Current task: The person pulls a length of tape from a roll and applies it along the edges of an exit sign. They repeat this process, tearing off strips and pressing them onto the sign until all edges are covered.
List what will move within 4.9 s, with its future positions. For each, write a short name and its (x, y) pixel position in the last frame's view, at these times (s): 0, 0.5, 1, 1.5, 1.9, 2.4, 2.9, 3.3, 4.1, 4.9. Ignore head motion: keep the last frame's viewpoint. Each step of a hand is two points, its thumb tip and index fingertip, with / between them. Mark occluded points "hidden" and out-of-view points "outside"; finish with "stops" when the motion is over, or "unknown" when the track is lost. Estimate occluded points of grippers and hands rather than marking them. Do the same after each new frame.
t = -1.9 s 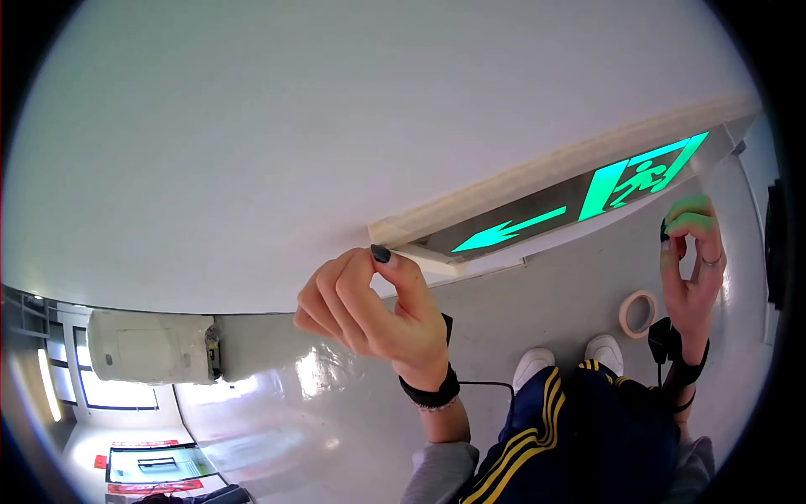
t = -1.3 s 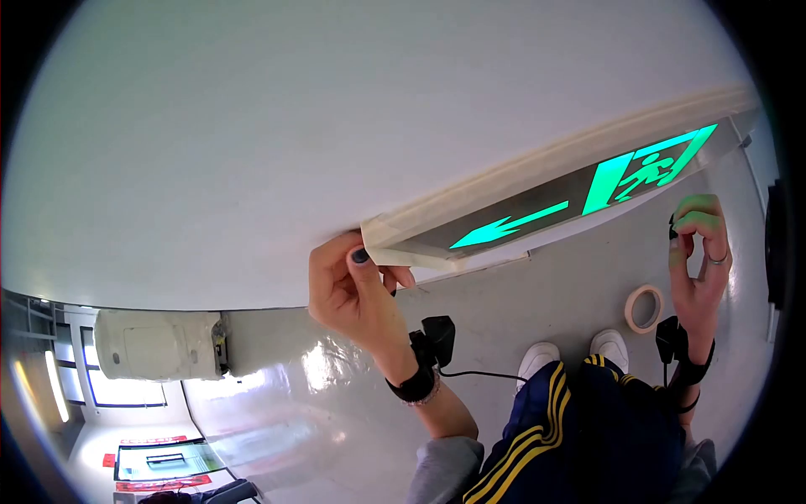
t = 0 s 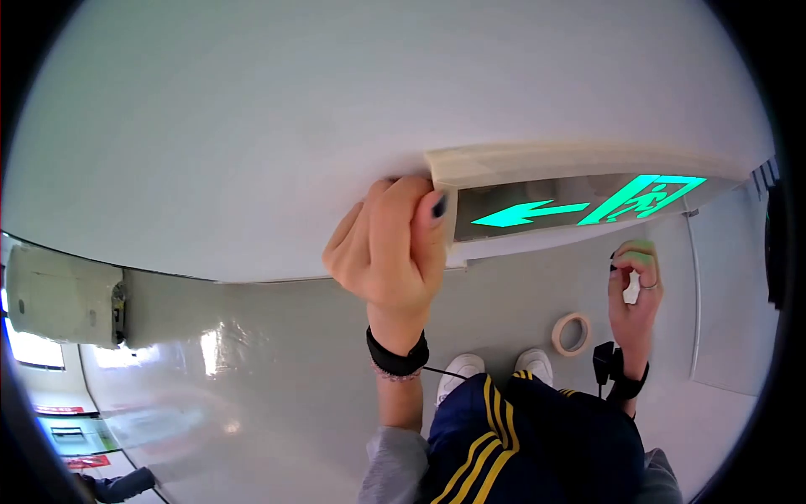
left hand: (419, 175)/(415, 187) (448, 194)/(436, 198) (450, 188)/(444, 198) (477, 222)/(455, 235) (468, 225)/(449, 241) (465, 234)/(446, 241) (444, 230)/(443, 229) (454, 235)/(446, 230) (435, 244)/(444, 239) (446, 242)/(442, 234)
right hand: (618, 271)/(619, 262) (608, 271)/(611, 262) (607, 269)/(607, 259) (602, 269)/(601, 258) (601, 271)/(599, 262) stops

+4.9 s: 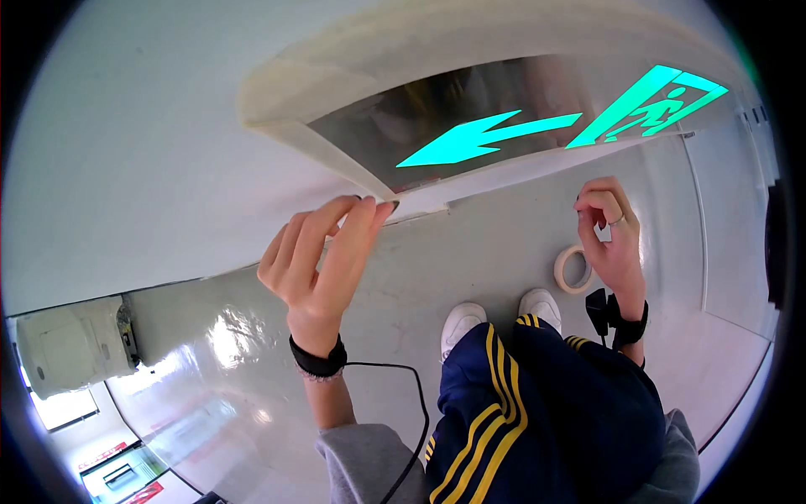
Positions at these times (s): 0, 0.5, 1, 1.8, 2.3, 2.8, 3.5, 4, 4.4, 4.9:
roll of beige masking tape: (574, 268) (574, 268) (574, 268) (574, 268) (574, 268) (574, 268) hidden hidden (582, 269) (603, 276)
left hand: (379, 202)/(363, 196) (394, 193)/(374, 189) (381, 200)/(370, 197) (426, 198)/(394, 176) (489, 228)/(458, 141) (463, 261)/(442, 169) (690, 112)/(727, 74) (683, 205)/(702, 174) (544, 311)/(561, 288) (553, 335)/(569, 322)
right hand: (586, 211)/(585, 202) (581, 214)/(581, 204) (578, 214)/(577, 207) (575, 214)/(569, 209) (569, 222)/(564, 210) (569, 224)/(568, 215) (587, 229)/(588, 221) (567, 247)/(572, 231) (568, 273)/(578, 246) (592, 281)/(606, 253)

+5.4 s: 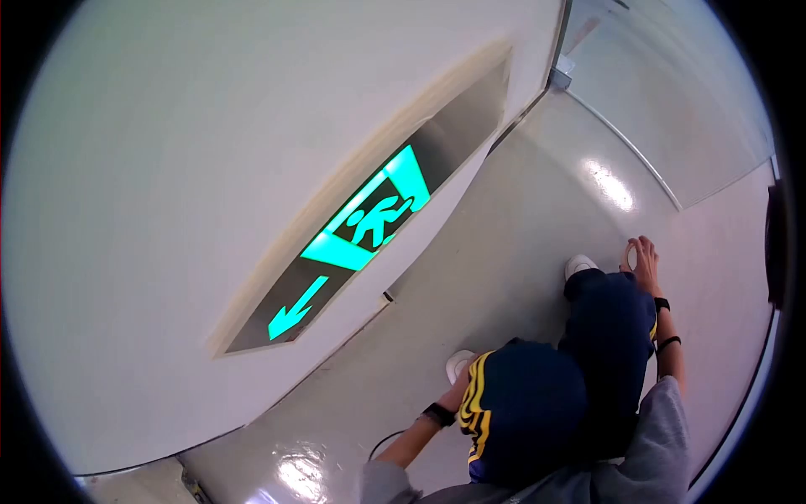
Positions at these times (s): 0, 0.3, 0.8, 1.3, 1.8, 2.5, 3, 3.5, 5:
roll of beige masking tape: (633, 257) (624, 261) (625, 263) (627, 265) (629, 267) (627, 273) (637, 231) (637, 231) (615, 262)
left hand: (487, 380)/(489, 369) (485, 405)/(482, 395) (528, 383)/(521, 378) (565, 372)/(559, 368) (570, 370)/(566, 366) (577, 325)/(575, 320) (599, 313)/(596, 304) unknown
right hand: (627, 263)/(632, 238) (617, 260)/(626, 244) (609, 274)/(616, 257) (612, 273)/(620, 256) (618, 271)/(627, 253) (617, 272)/(625, 254) (541, 167)/(509, 131) (520, 186)/(487, 139) (614, 273)/(611, 263)

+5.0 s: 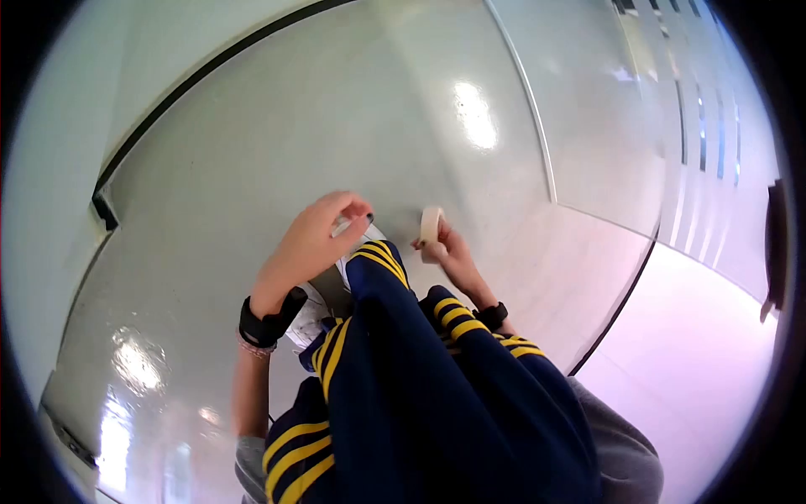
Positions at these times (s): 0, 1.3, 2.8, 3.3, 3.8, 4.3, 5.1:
roll of beige masking tape: (431, 234) (318, 307) (263, 278) (249, 271) (244, 272) (249, 270) (253, 272)
left hand: (363, 219)/(366, 210) (305, 309)/(322, 295) (250, 300)/(240, 264) (270, 297)/(241, 263) (241, 288)/(223, 275) (232, 282)/(235, 282) (238, 289)/(236, 282)
right hand: (425, 244)/(425, 227) (306, 245)/(332, 250) (307, 225)/(321, 236) (297, 231)/(307, 235) (279, 279)/(289, 256) (280, 286)/(285, 262) (283, 276)/(291, 257)

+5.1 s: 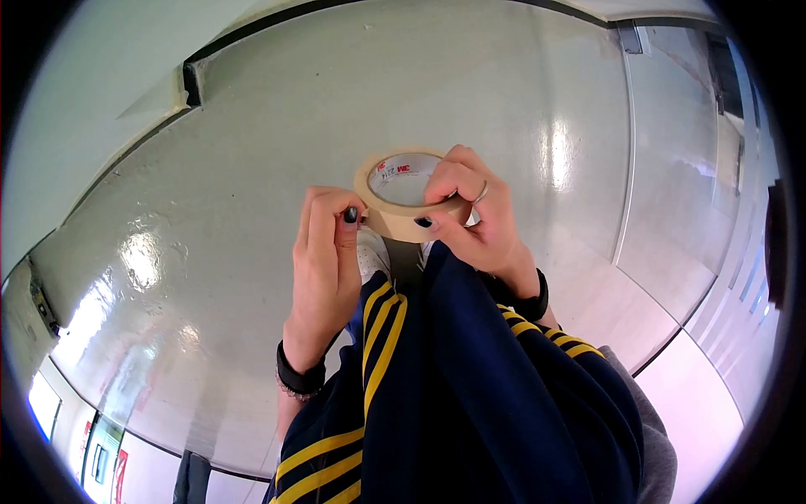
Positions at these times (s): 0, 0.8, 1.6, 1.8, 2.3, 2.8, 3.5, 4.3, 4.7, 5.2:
roll of beige masking tape: (411, 194) (429, 257) (438, 239) (499, 261) hidden outside outside outside (500, 113) (439, 82)
strip of beige masking tape: hidden hidden (334, 274) (327, 422) hidden hidden hidden hidden hidden hidden
left hand: (354, 210)/(358, 202) (334, 249)/(339, 248) (281, 273)/(235, 272) (164, 362)/(24, 308) unknown
right hand: (418, 217)/(437, 200) (504, 270)/(484, 252) (503, 287)/(494, 249) (613, 377)/(619, 344) unknown

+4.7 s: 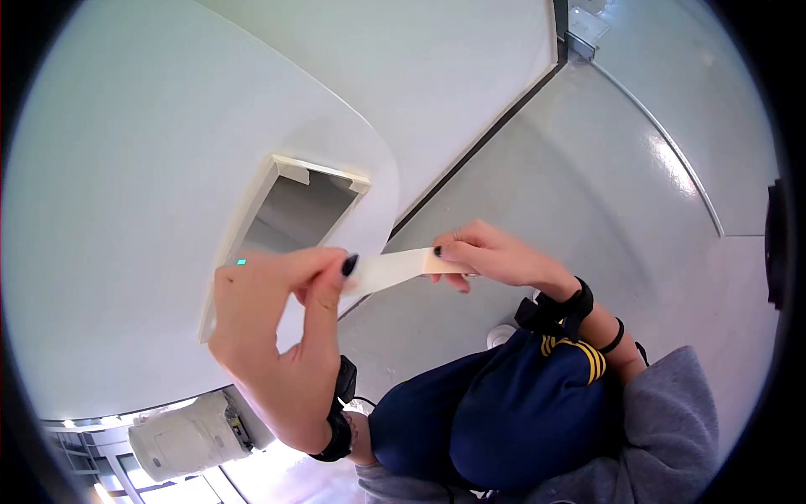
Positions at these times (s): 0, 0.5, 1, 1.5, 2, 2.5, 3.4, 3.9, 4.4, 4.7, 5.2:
roll of beige masking tape: (451, 261) (446, 253) (549, 208) (579, 233) (579, 233) (579, 233) (579, 233) (579, 233) hidden hidden hidden
strip of beige masking tape: (388, 268) (418, 270) (300, 426) (321, 311) (342, 296) (326, 335) (351, 304) (363, 284) hidden (131, 125) (287, 132)
left hand: (334, 261)/(326, 259) (381, 307)/(384, 299) (269, 385)/(261, 384) (334, 317)/(287, 301) (364, 316)/(302, 299) (315, 331)/(298, 333) (333, 326)/(313, 321) (328, 318)/(316, 315) unknown
right hand: (444, 249)/(438, 277) (457, 229)/(448, 248) (544, 212)/(544, 217) (441, 268)/(428, 237) (355, 290)/(355, 292) (401, 317)/(378, 290) (392, 283)/(375, 276) (410, 244)/(402, 237) unknown

